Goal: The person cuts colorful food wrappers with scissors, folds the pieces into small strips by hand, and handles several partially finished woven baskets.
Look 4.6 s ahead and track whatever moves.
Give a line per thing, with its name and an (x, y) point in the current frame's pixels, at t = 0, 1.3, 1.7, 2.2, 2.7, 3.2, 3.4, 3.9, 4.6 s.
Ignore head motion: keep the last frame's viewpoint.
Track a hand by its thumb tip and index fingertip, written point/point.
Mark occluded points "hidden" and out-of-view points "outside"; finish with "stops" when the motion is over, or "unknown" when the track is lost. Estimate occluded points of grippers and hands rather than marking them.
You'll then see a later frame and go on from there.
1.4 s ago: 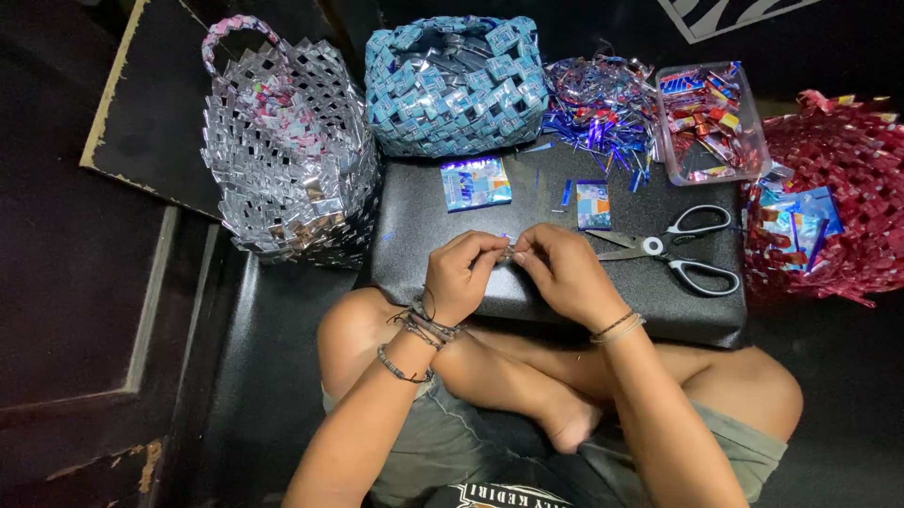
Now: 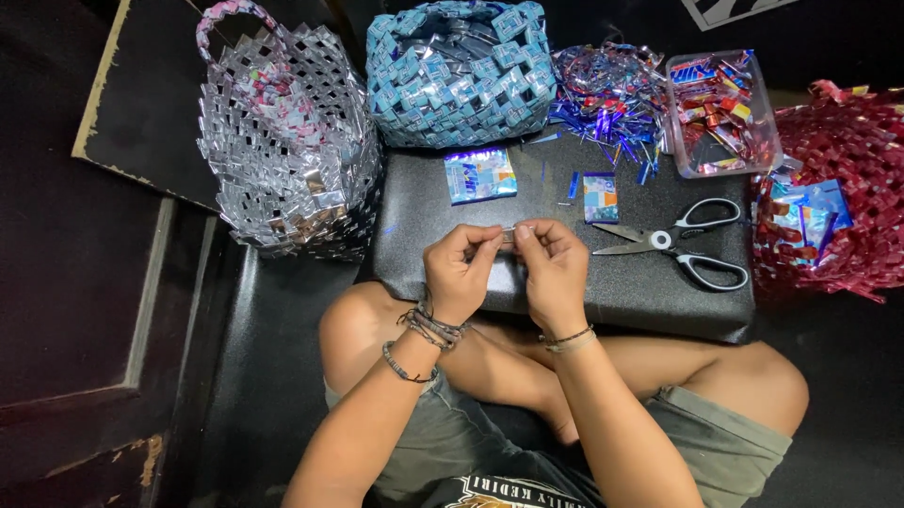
left hand: (494, 235)/(498, 232) (490, 230)/(496, 231) (485, 230)/(493, 213) (496, 230)/(503, 223) (496, 238)/(498, 235) (491, 234)/(493, 229) (481, 230)/(491, 217) (494, 236)/(496, 217) (502, 239)/(497, 223)
right hand: (520, 227)/(515, 228) (541, 219)/(521, 224) (530, 219)/(529, 208) (513, 230)/(512, 213) (527, 223)/(513, 224) (527, 224)/(517, 210) (529, 222)/(527, 205) (539, 222)/(528, 210) (524, 231)/(523, 217)

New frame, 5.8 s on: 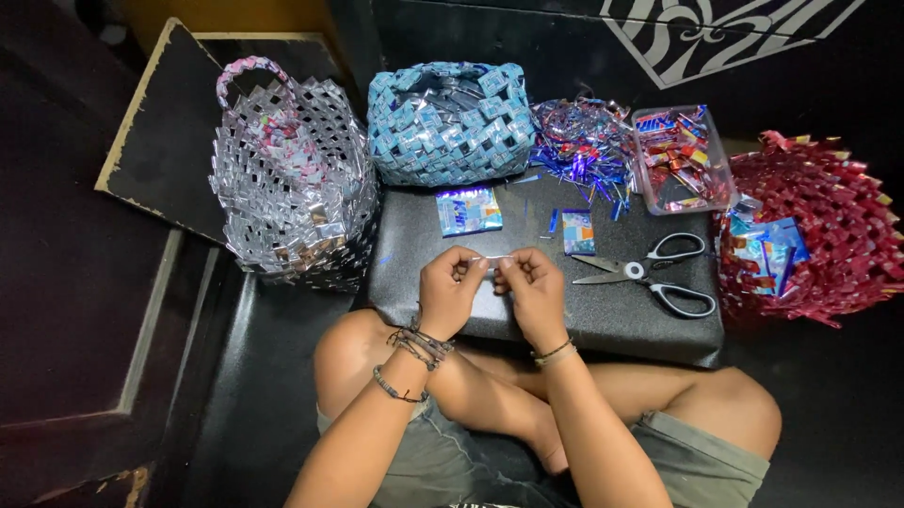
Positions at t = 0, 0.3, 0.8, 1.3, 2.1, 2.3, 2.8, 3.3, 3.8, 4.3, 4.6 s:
folded silver wrapper strip: (496, 260) (498, 254) (513, 239) hidden hidden hidden hidden hidden hidden hidden hidden
small blue wrapper piece: (578, 231) (578, 231) (578, 231) (578, 231) (577, 228) (578, 230) (574, 225) (519, 243) (496, 305) (501, 306) (503, 273)
left hand: (482, 260)/(483, 266) (478, 241)/(480, 255) (462, 213)/(463, 222) (444, 204)/(450, 212) (480, 221)/(482, 229) (488, 224)/(488, 232) (496, 232)/(495, 237) (506, 246)/(507, 241) (495, 238)/(504, 237) (482, 228)/(494, 231) (473, 225)/(485, 226)
right hand: (506, 258)/(503, 263) (525, 248)/(515, 255) (533, 237)/(538, 234) (502, 150)/(507, 136) (565, 246)/(594, 210) (567, 248)/(601, 202) (580, 237)/(585, 209) (526, 251)/(525, 238) (513, 247)/(512, 244) (502, 321)/(509, 289) (492, 275)/(506, 284)

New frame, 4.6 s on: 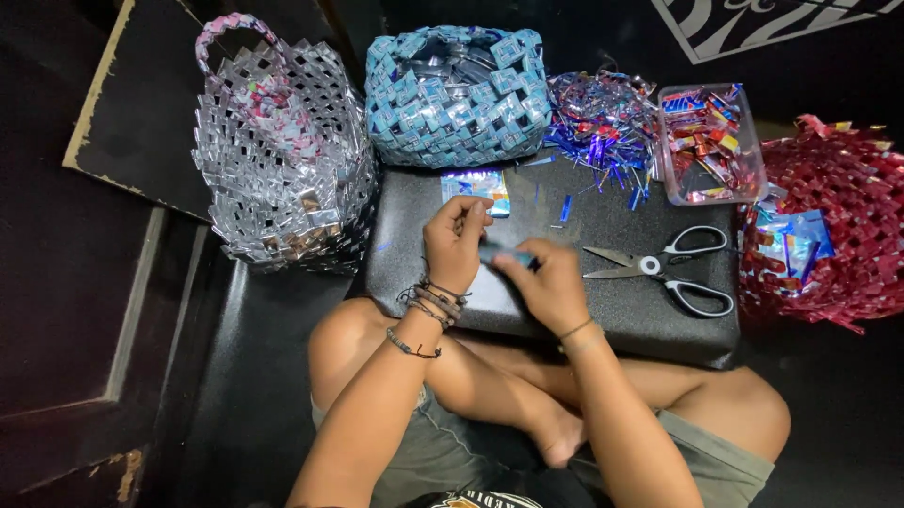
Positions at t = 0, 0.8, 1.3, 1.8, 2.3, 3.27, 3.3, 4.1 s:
small blue wrapper piece: (508, 257) (513, 224) (522, 238) (527, 228) (521, 220) (505, 227) (504, 226) (509, 238)
black and white scissors: (658, 265) (658, 265) (658, 265) (658, 265) (658, 265) (656, 263) (656, 263) (632, 278)
left hand: (478, 204)/(490, 205) (504, 223)/(496, 238) (517, 233)/(511, 249) (503, 225)/(509, 229) (508, 223)/(509, 228) (511, 230)/(523, 227) (510, 232)/(524, 222) (511, 252)/(530, 242)
right hand: (496, 258)/(511, 268) (521, 231)/(535, 213) (544, 224)/(530, 247) (556, 217)/(534, 239) (528, 229)/(523, 251) (677, 298)/(663, 254) (682, 302)/(668, 253) (665, 327)/(665, 263)

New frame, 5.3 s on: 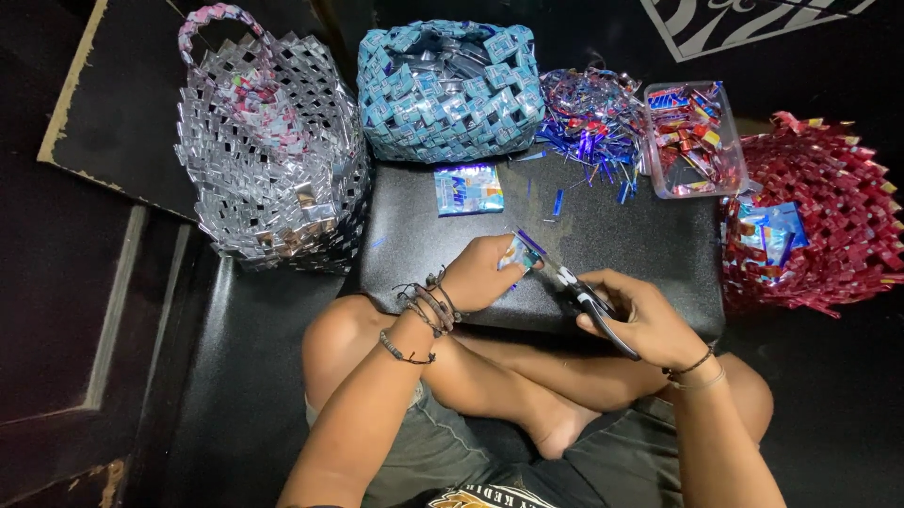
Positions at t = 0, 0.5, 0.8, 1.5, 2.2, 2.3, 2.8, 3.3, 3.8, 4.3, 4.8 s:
small blue wrapper piece: (521, 253) (523, 253) (522, 252) (520, 250) (521, 233) (530, 239) (535, 242) (539, 246) (552, 245) (539, 261) (541, 252)
black and white scissors: (571, 282) (571, 282) (571, 281) (611, 262) stops
left hand: (519, 266)/(521, 273) (520, 268)/(518, 276) (519, 266)/(522, 273) (519, 262)/(518, 270) (524, 237)/(547, 229) (526, 242)/(548, 237) (524, 251)/(543, 256) (528, 250)/(546, 251) (532, 244)/(552, 239) (541, 291)/(572, 230) (555, 272)/(579, 254)
right hand: (578, 325)/(572, 289) (579, 324)/(573, 290) (581, 323)/(575, 290) (604, 305)/(618, 262) (586, 262)/(589, 230) (558, 263)/(555, 231) (559, 251)/(557, 233) (558, 259)/(559, 240) (570, 254)/(574, 247) (555, 277)/(555, 278) (548, 284)/(545, 275)

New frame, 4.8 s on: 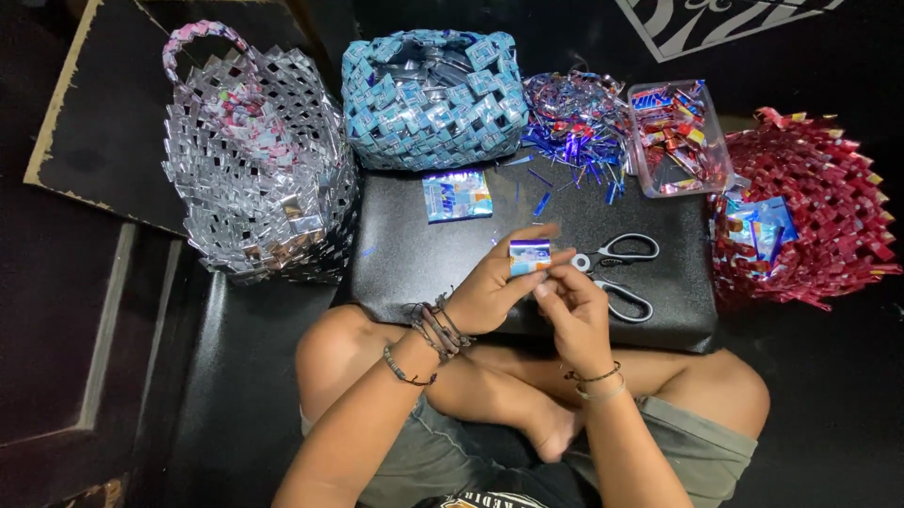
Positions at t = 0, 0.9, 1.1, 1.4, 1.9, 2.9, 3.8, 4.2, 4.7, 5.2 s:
small blue wrapper piece: (530, 257) (520, 259) (516, 255) (512, 251) (517, 255) (525, 269) (521, 269) (513, 250) (499, 232) (492, 223)
black and white scissors: (589, 264) (590, 264) (588, 267) (592, 272) (602, 280) (585, 298) (609, 286) (608, 273) (619, 265) (619, 265)
left hand: (544, 276)/(567, 258) (527, 261)/(541, 273) (520, 263)/(538, 269) (517, 263)/(537, 265) (518, 270)/(536, 275) (523, 284)/(537, 296) (517, 284)/(534, 295) (516, 263)/(538, 263) (522, 263)/(527, 217) (498, 239)/(490, 256)
right hand: (539, 288)/(535, 280) (623, 298)/(614, 258) (614, 302)/(607, 256) (614, 308)/(609, 263) (619, 325)/(609, 281) (592, 343)/(586, 299) (612, 331)/(611, 287) (613, 316)/(617, 268) (513, 258)/(514, 228) (508, 221)/(500, 239)

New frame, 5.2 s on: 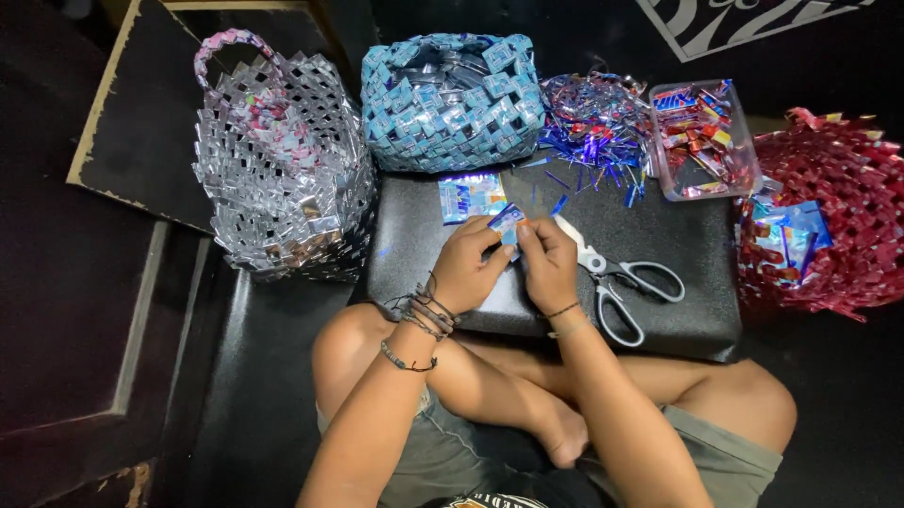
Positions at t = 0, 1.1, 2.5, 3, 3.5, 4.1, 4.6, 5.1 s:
small blue wrapper piece: (507, 227) (495, 240) (504, 223) (516, 246) (518, 237) (530, 254) (527, 260) (518, 246)
left hand: (512, 243)/(503, 260) (495, 229)/(496, 209) (489, 226)/(494, 213) (503, 238)/(508, 255) (509, 230)/(514, 226) (512, 241)/(519, 250) (510, 242)/(508, 262) (500, 234)/(509, 238)
right hand: (523, 225)/(515, 243) (588, 228)/(605, 221) (517, 234)/(508, 231) (530, 240)/(524, 253) (528, 240)/(529, 226) (538, 226)/(528, 214) (536, 242)/(529, 226) (528, 249)/(529, 218)

